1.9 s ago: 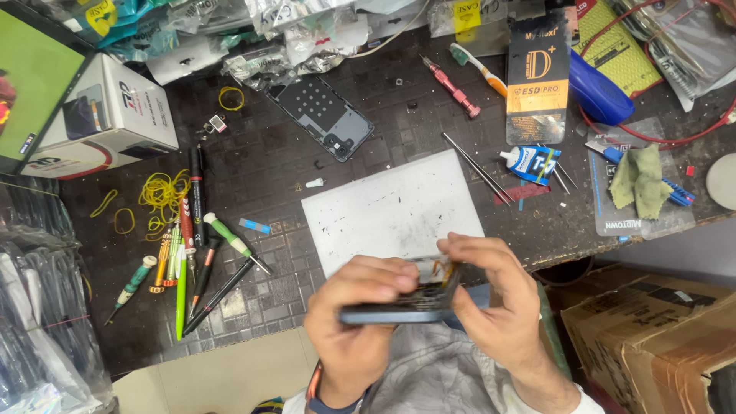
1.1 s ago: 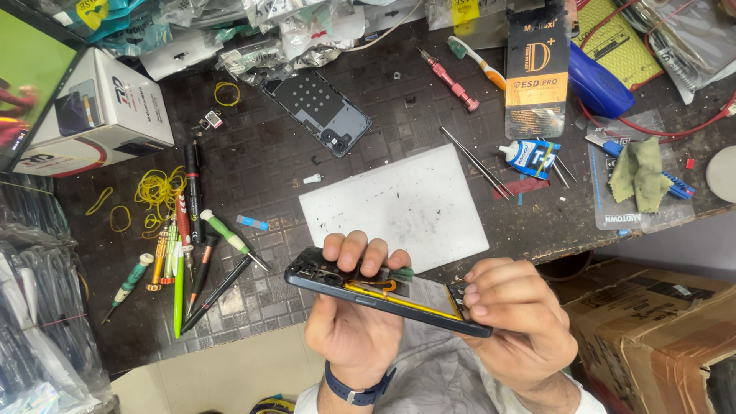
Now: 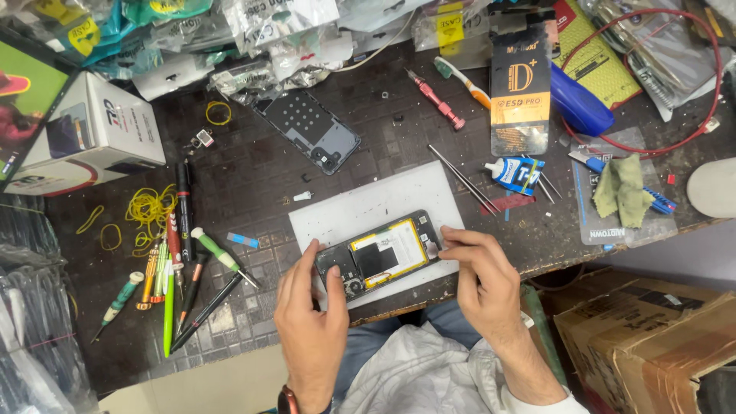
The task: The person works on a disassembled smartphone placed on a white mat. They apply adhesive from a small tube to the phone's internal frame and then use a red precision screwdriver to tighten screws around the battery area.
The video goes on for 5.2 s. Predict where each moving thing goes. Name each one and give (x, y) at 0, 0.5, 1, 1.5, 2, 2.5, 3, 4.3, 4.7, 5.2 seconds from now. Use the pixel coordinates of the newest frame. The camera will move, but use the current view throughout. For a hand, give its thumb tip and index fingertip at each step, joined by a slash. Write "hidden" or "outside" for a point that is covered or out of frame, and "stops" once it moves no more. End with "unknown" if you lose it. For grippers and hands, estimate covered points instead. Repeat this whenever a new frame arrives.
opened smartphone with exposed battery: (377, 255) (379, 254) (396, 255) stops
white work mat: (379, 233) (383, 234) (399, 239) stops
small white tube cap: (302, 197) (302, 197) (302, 197) (300, 201) (269, 199) (215, 220) stops
left hand: (333, 276)/(313, 248) (333, 266)/(322, 249) (332, 264)/(327, 249) (303, 209)/(296, 197) (274, 206)/(265, 213) (290, 213)/(278, 223) (310, 255)/(295, 263) (310, 292)/(300, 303) (316, 292)/(304, 299) (375, 265)/(365, 263)
right hand: (466, 254)/(448, 252) (460, 254)/(448, 254) (477, 254)/(465, 251) (479, 255)/(468, 252) (481, 256)/(469, 253) (478, 256)/(467, 256) (477, 259)/(466, 259) (470, 267)/(454, 268) (468, 267)/(454, 269) (364, 383)/(365, 353)

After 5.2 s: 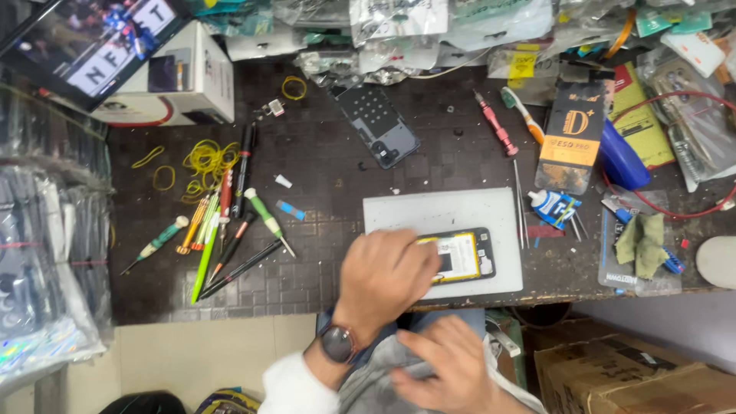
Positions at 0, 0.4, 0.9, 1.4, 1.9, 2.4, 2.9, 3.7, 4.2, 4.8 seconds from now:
blue and white adhesive tube: (554, 207) (554, 207) (554, 207) (554, 207) (554, 207) (546, 190) (565, 199) (423, 299) (431, 328) (417, 294)
small white tube cap: (283, 181) (283, 181) (283, 181) (283, 181) (280, 183) (277, 185) (301, 194) (424, 269) (449, 297) (454, 272)
left hand: (432, 252)/(426, 248) (473, 237)/(477, 225) (488, 241)/(481, 249) (487, 246)/(482, 248) (330, 183)/(314, 162) (289, 193)/(271, 175) (294, 192)/(297, 195) (441, 304)/(441, 283) (450, 336)/(454, 302) (439, 295)/(447, 263)
right hand: (397, 363)/(407, 334) (368, 342)/(393, 303) (373, 348)/(399, 313) (374, 345)/(402, 311) (540, 232)/(557, 215) (552, 199)/(560, 180) (564, 201)/(581, 208) (438, 331)/(454, 306) (457, 300)/(457, 287) (463, 273)/(458, 264)

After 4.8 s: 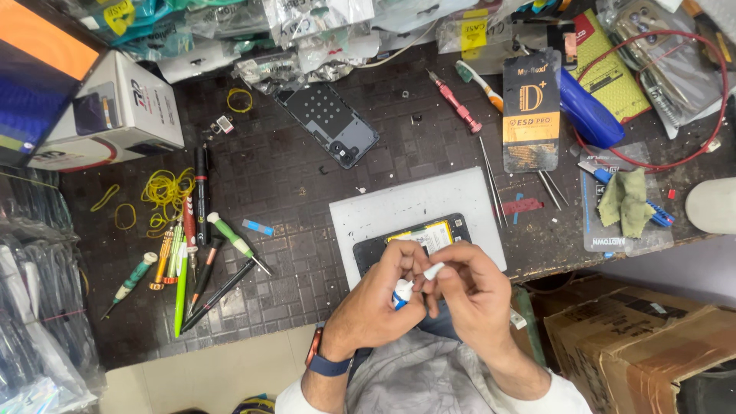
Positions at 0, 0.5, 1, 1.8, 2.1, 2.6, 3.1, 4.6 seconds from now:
blue and white adhesive tube: (401, 296) (401, 296) (401, 295) (403, 295) (403, 296) (401, 296) (398, 298) (588, 177)
small white tube cap: (434, 270) (425, 273) (425, 273) (422, 274) (419, 278) (408, 283) (411, 280) (573, 147)
left hand: (419, 295)/(424, 262) (422, 301)/(424, 257) (422, 301)/(425, 258) (420, 296)/(422, 258) (419, 298)/(421, 257) (416, 296)/(403, 256) (412, 300)/(393, 250) (399, 298)/(395, 249)
right hand: (443, 270)/(437, 262) (433, 271)/(427, 261) (434, 272)/(427, 262) (430, 271)/(430, 261) (428, 274)/(428, 266) (419, 280)/(421, 270) (404, 290)/(402, 275) (472, 109)/(481, 99)

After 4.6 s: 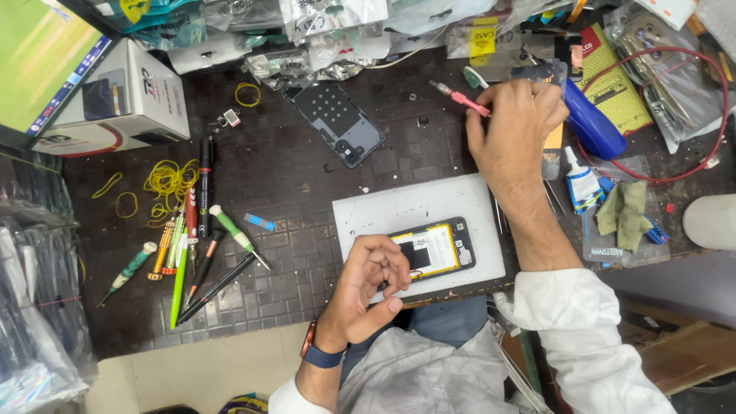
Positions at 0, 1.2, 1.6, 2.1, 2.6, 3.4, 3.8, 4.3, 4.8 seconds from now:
red precision screwdriver: (469, 103) (509, 115) (529, 199) (529, 228) (530, 228) (496, 252) (499, 245) stops
left hand: (399, 300)/(396, 251) (400, 303)/(395, 246) (407, 307)/(406, 253) (461, 270)/(463, 247) (462, 269)/(471, 244) (462, 268)/(469, 244) (460, 270)/(468, 248) (459, 277)/(469, 257) (458, 278)/(470, 257)
right hand: (475, 114)/(485, 105) (528, 101)/(530, 88) (511, 206)/(560, 161) (500, 233)/(562, 194) (500, 234)/(562, 195) (501, 257)/(511, 251) (501, 261)/(509, 245) (501, 266)/(515, 252) (507, 261)/(518, 245)

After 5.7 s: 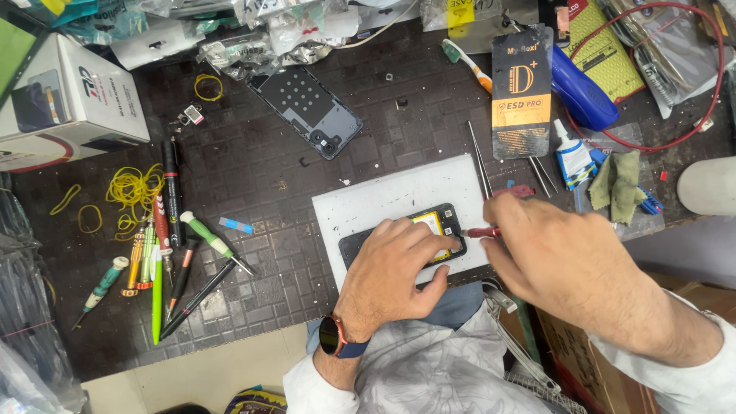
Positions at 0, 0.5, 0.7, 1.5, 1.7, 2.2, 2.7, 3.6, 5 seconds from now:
red precision screwdriver: (486, 232) (497, 233) (485, 234) (486, 238) (481, 237) (467, 236) (492, 240) (476, 239) (375, 165)
left hand: (440, 271)/(452, 248) (440, 272)/(453, 248) (440, 272)/(454, 248) (441, 278)/(453, 254) (446, 278)/(458, 253) (443, 282)/(449, 264) (365, 244)/(345, 220) (351, 240)/(335, 218) (354, 235)/(349, 217)
right hand: (482, 244)/(500, 220) (480, 236)/(519, 225) (477, 244)/(509, 230) (486, 241)/(502, 222) (478, 243)/(501, 224) (466, 246)/(470, 224) (485, 234)/(479, 204) (462, 246)/(451, 224) (374, 173)/(376, 156)

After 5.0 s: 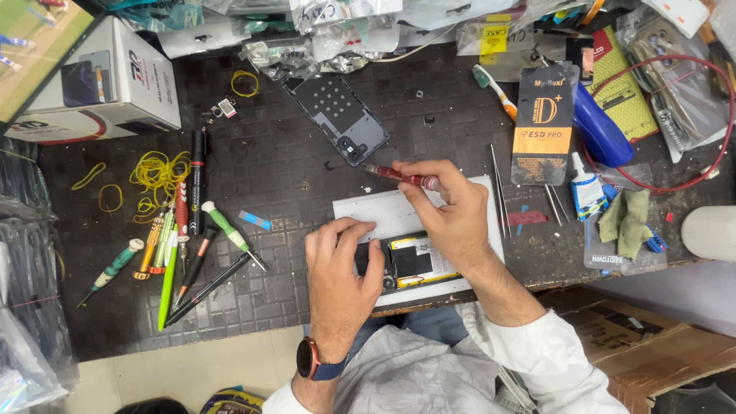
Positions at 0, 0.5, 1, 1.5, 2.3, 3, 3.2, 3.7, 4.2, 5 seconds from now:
red precision screwdriver: (405, 177) (429, 166) (506, 197) (526, 232) (528, 232) (528, 234) (531, 235) (530, 238) (529, 246) (529, 249)
left hand: (375, 245)/(371, 226) (375, 245)/(372, 226) (377, 246)/(374, 227) (378, 247)/(375, 229) (376, 247)/(375, 229) (440, 270)/(437, 236) (468, 265)/(473, 229) (467, 257)/(471, 225) stops
right hand: (403, 185)/(407, 168) (428, 169)/(436, 152) (509, 195)/(528, 175) (518, 232)/(553, 215) (516, 231)/(553, 218) (511, 232)/(554, 220) (513, 232)/(557, 223) (514, 236)/(564, 215) (505, 240)/(558, 232) (507, 242)/(558, 241)

